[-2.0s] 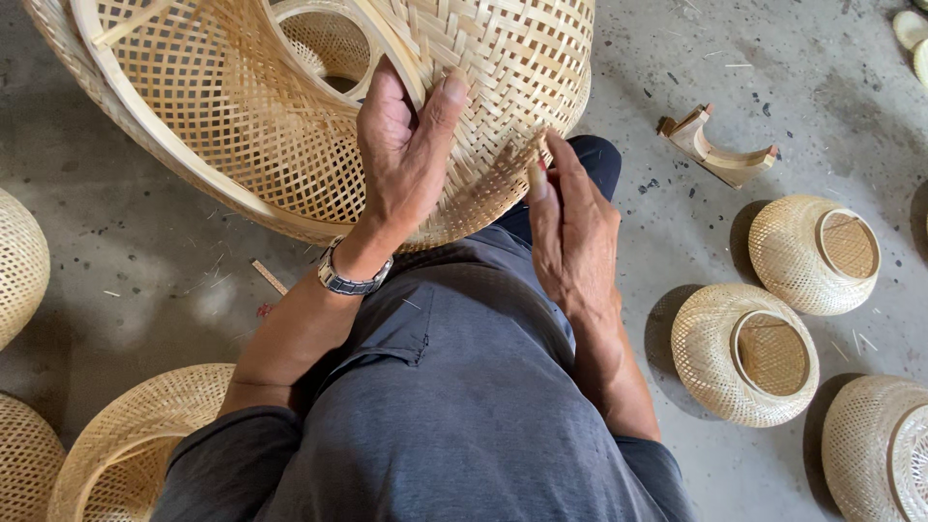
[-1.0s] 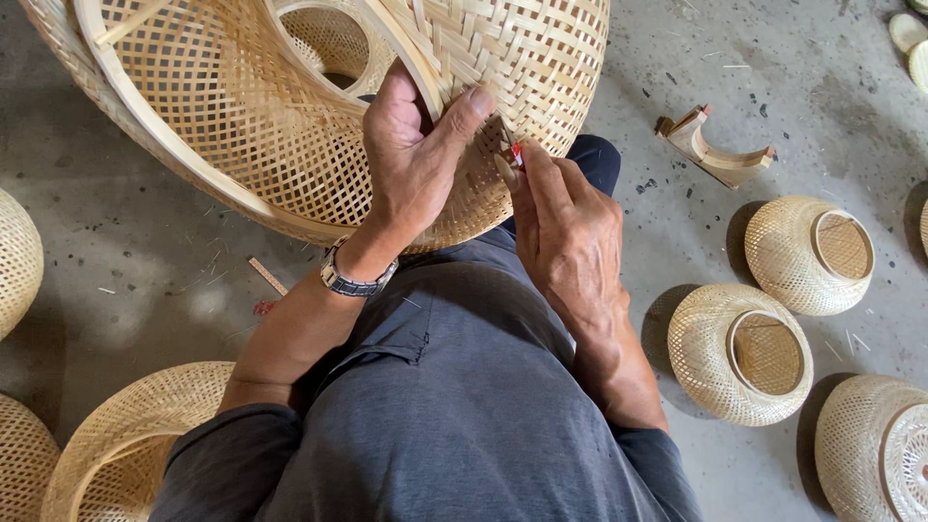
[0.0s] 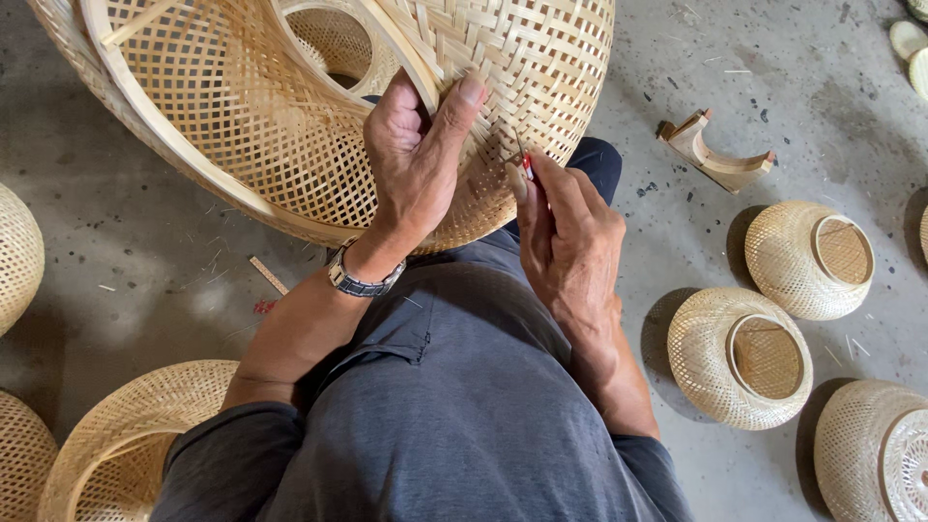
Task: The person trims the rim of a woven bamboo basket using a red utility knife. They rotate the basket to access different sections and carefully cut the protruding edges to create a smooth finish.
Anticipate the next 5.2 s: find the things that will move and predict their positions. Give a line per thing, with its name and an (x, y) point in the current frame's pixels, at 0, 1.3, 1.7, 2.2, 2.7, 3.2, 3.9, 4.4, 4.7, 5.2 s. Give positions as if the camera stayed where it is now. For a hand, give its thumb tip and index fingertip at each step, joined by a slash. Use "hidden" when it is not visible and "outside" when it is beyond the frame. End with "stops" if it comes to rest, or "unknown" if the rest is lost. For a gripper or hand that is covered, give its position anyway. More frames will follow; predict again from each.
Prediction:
large woven bamboo basket: (332, 104) (334, 101) (320, 76) (340, 82) (338, 82) (341, 83) (334, 84) stops
red utility knife: (528, 167) (518, 144) (586, 142) (544, 143) (541, 140) (542, 142) (538, 156) (535, 144) (537, 143) (531, 150)
left hand: (467, 93)/(470, 81) (471, 81)/(471, 66) (495, 54)/(480, 12) (512, 90)/(498, 51) (510, 91)/(497, 50) (509, 96)/(498, 60) (501, 92)/(492, 67) (501, 96)/(489, 66) (498, 95)/(490, 66) (494, 88)/(476, 48)
right hand: (515, 177)/(531, 150) (511, 168)/(533, 129) (581, 158)/(578, 141) (538, 157)/(549, 133) (537, 157)/(545, 131) (538, 159)/(548, 132) (533, 175)/(550, 143) (528, 166)/(546, 130) (531, 163)/(549, 127) (523, 173)/(542, 134)

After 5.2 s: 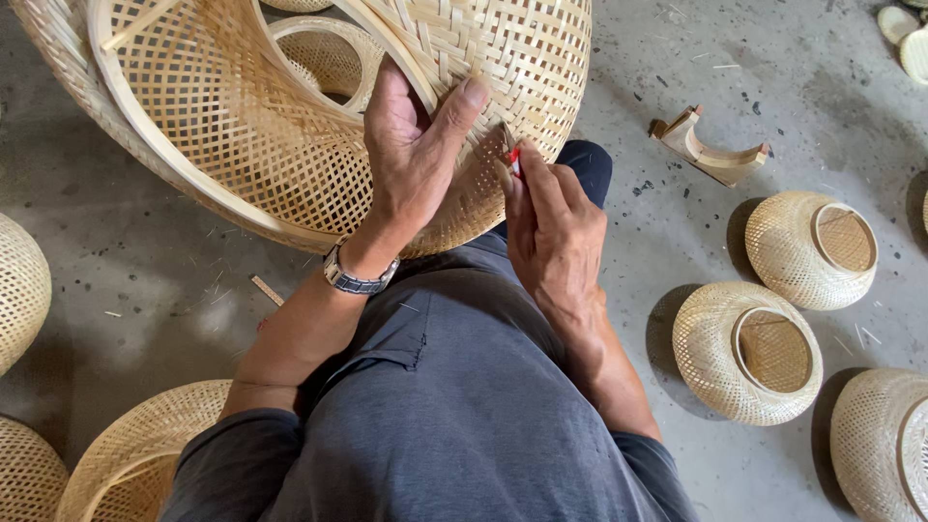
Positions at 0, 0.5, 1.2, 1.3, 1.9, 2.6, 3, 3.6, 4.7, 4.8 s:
left hand: (472, 97)/(453, 59) (482, 94)/(464, 58) (479, 96)/(464, 62) (478, 96)/(464, 63) (467, 91)/(457, 65) (474, 94)/(466, 72) (475, 98)/(468, 64) (454, 74)/(448, 48) (483, 112)/(470, 86) (482, 112)/(470, 84)
right hand: (509, 177)/(524, 139) (512, 170)/(555, 106) (509, 151)/(537, 97) (552, 130)/(581, 80) (507, 162)/(548, 95) (513, 154)/(536, 96) (563, 156)/(584, 109) (560, 172)/(556, 156) (521, 176)/(532, 152) (521, 176)/(534, 150)

